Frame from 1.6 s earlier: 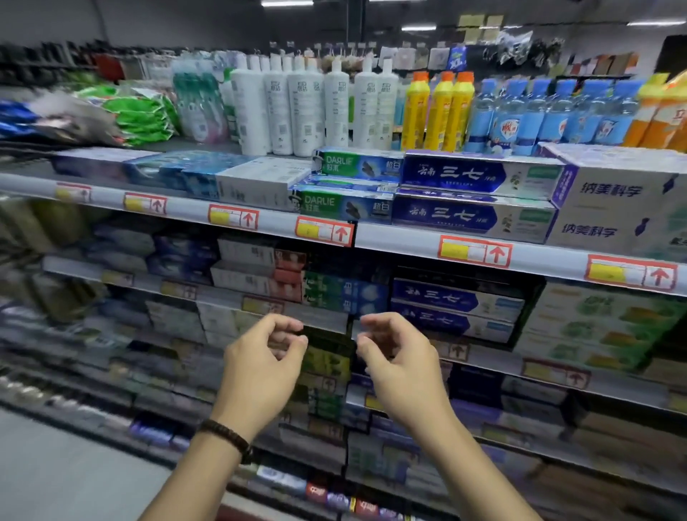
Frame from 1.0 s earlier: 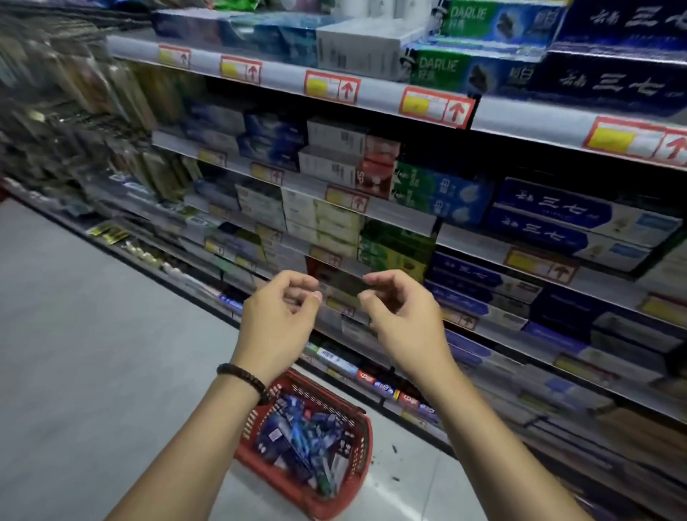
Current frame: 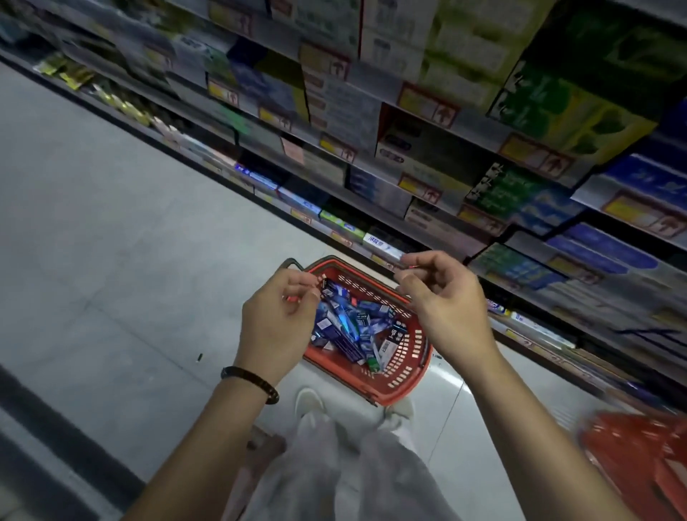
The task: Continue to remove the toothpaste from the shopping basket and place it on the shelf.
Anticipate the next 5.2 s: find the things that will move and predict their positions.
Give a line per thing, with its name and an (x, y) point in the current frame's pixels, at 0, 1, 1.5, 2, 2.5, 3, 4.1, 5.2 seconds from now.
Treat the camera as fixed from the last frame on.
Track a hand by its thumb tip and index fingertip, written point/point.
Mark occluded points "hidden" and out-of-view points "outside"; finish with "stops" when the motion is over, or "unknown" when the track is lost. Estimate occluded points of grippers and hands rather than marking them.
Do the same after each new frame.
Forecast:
dark blue Yunnan Sanqi toothpaste box: (339, 337) (339, 337) (339, 337) (344, 334) (341, 332) (339, 317) (381, 277) (516, 98)
left hand: (312, 291)/(316, 283) (329, 328)/(330, 322) (332, 325)/(335, 316) (326, 324)/(330, 304) (332, 326)/(334, 312) (317, 313)/(314, 301) (304, 291)/(302, 269) (412, 174)/(376, 8)
right hand: (404, 271)/(402, 262) (381, 321)/(379, 313) (377, 341)/(376, 333) (378, 347)/(376, 340) (381, 339)/(379, 332) (386, 333)/(384, 328) (470, 286)/(467, 251) outside

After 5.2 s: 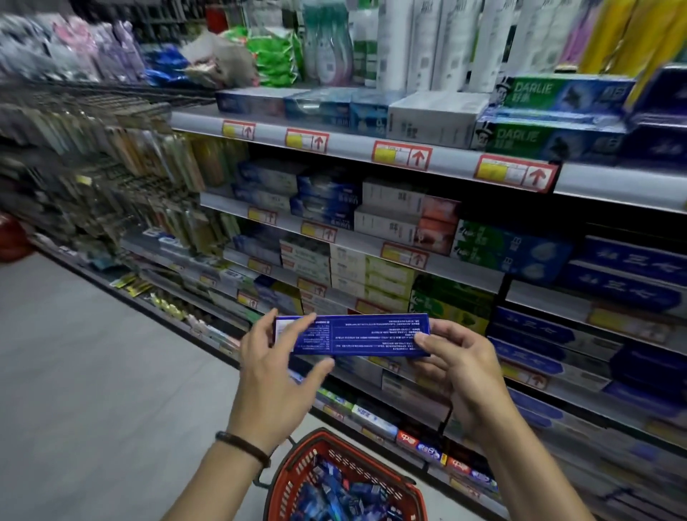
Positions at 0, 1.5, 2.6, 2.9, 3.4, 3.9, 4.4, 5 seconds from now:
dark blue Yunnan Sanqi toothpaste box: (352, 335) (336, 294) (464, 286) (548, 273) (669, 229) outside outside outside
left hand: (326, 360)/(309, 313) (338, 307)/(314, 287) (418, 291)/(380, 255) (448, 269)/(443, 241) (541, 223)/(547, 185) (636, 165)/(630, 127) (658, 139)/(659, 102) (659, 127)/(645, 92)
right hand: (418, 339)/(417, 328) (407, 309)/(404, 307) (562, 305)/(568, 290) (673, 304)/(672, 297) outside outside outside outside

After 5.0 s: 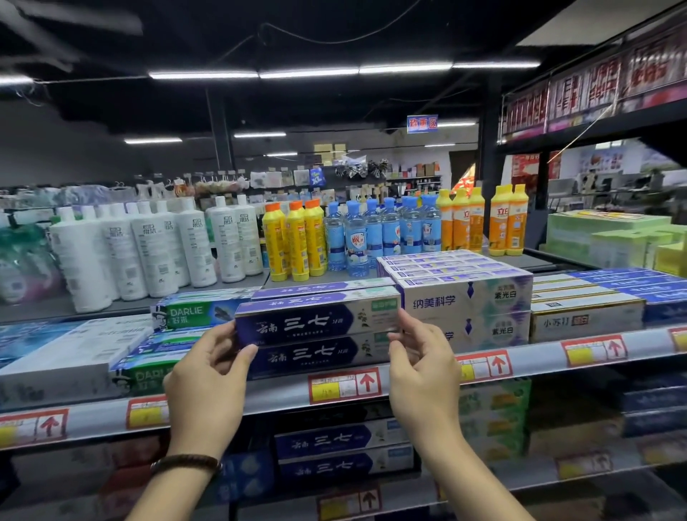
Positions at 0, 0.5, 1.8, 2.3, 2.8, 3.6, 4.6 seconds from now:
left hand: (255, 347)/(237, 322) (265, 341)/(246, 316) (259, 342)/(242, 317) (228, 368)/(220, 358) (172, 465)/(167, 459) outside outside
right hand: (399, 338)/(403, 306) (387, 345)/(399, 311) (381, 352)/(395, 318) (373, 376)/(383, 341) (306, 451)/(308, 420) outside outside

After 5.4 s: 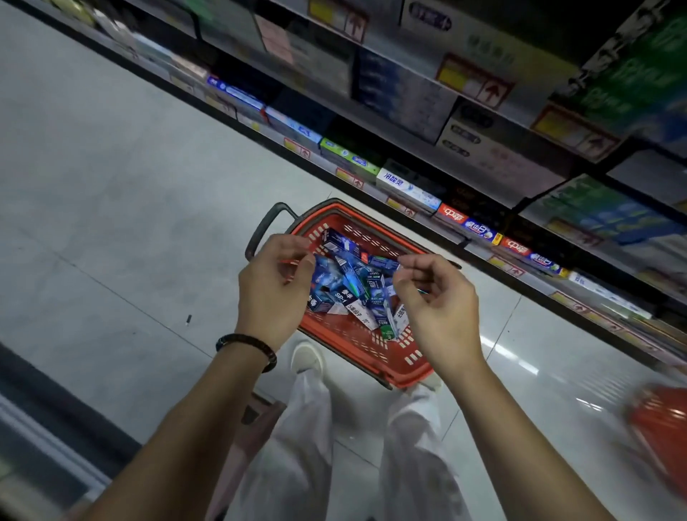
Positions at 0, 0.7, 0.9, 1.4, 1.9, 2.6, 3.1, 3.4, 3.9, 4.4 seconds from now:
teal and white SP-1 toothpaste box: (326, 306) (326, 306) (326, 306) (326, 306) (327, 302) (319, 295) (326, 277) (332, 268) (373, 194) hidden
left hand: (307, 257)/(308, 247) (324, 283)/(321, 276) (326, 290)/(323, 279) (331, 301)/(321, 282) (323, 310)/(319, 288) (317, 302)/(311, 278) (308, 284)/(305, 258) (297, 280)/(294, 241) (265, 219)/(215, 160) unknown
right hand: (401, 276)/(400, 263) (377, 296)/(378, 286) (375, 298)/(376, 289) (384, 303)/(384, 292) (391, 302)/(390, 292) (393, 300)/(392, 290) (411, 303)/(410, 289) (439, 300)/(439, 287) (529, 256)/(553, 222) unknown

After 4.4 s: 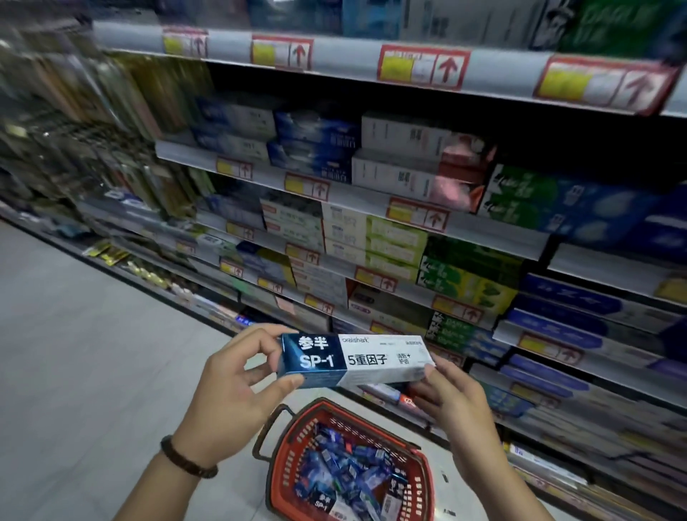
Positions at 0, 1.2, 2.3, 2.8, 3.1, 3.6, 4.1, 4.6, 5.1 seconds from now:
teal and white SP-1 toothpaste box: (355, 360) (474, 242) (574, 203) outside outside outside outside outside outside
left hand: (303, 373)/(277, 372) (345, 289)/(322, 263) (424, 222)/(381, 220) (541, 273)/(508, 235) (656, 317)/(608, 263) (643, 367)/(602, 304) outside/(684, 415) outside (559, 373)/(535, 341)
right hand: (425, 366)/(419, 354) (536, 278)/(552, 256) (651, 275)/(662, 257) outside outside outside unknown

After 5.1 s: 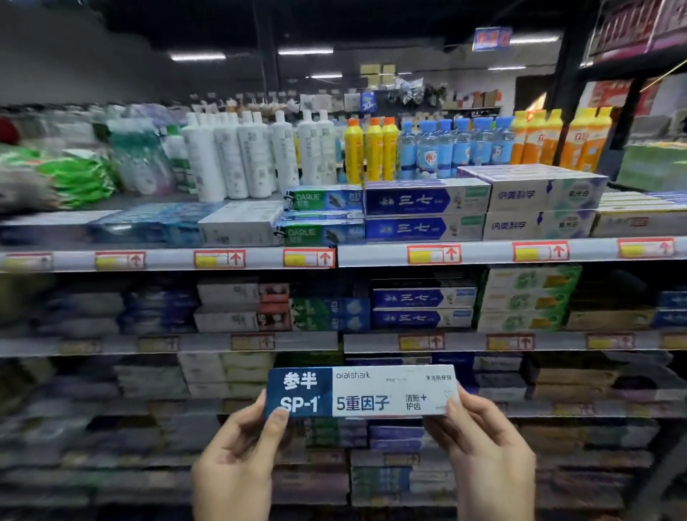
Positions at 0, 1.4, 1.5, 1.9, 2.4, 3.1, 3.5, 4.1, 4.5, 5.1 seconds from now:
teal and white SP-1 toothpaste box: (361, 391) (50, 411) (53, 404) (57, 372) (68, 340) (100, 314) (114, 312) (100, 297) (125, 281) (149, 260)
left hand: (287, 411)/(277, 399) outside outside outside outside (48, 345)/(31, 313) (50, 329)/(51, 311) (27, 296)/(38, 301) (62, 307)/(53, 293) (80, 276)/(76, 264)
right hand: (445, 404)/(444, 394) (148, 405)/(150, 399) (147, 399)/(151, 391) (148, 364)/(151, 356) (148, 340)/(154, 318) (160, 323)/(171, 303) (180, 325)/(182, 304) (172, 309)/(188, 285) (188, 289)/(201, 279) (225, 272)/(221, 258)

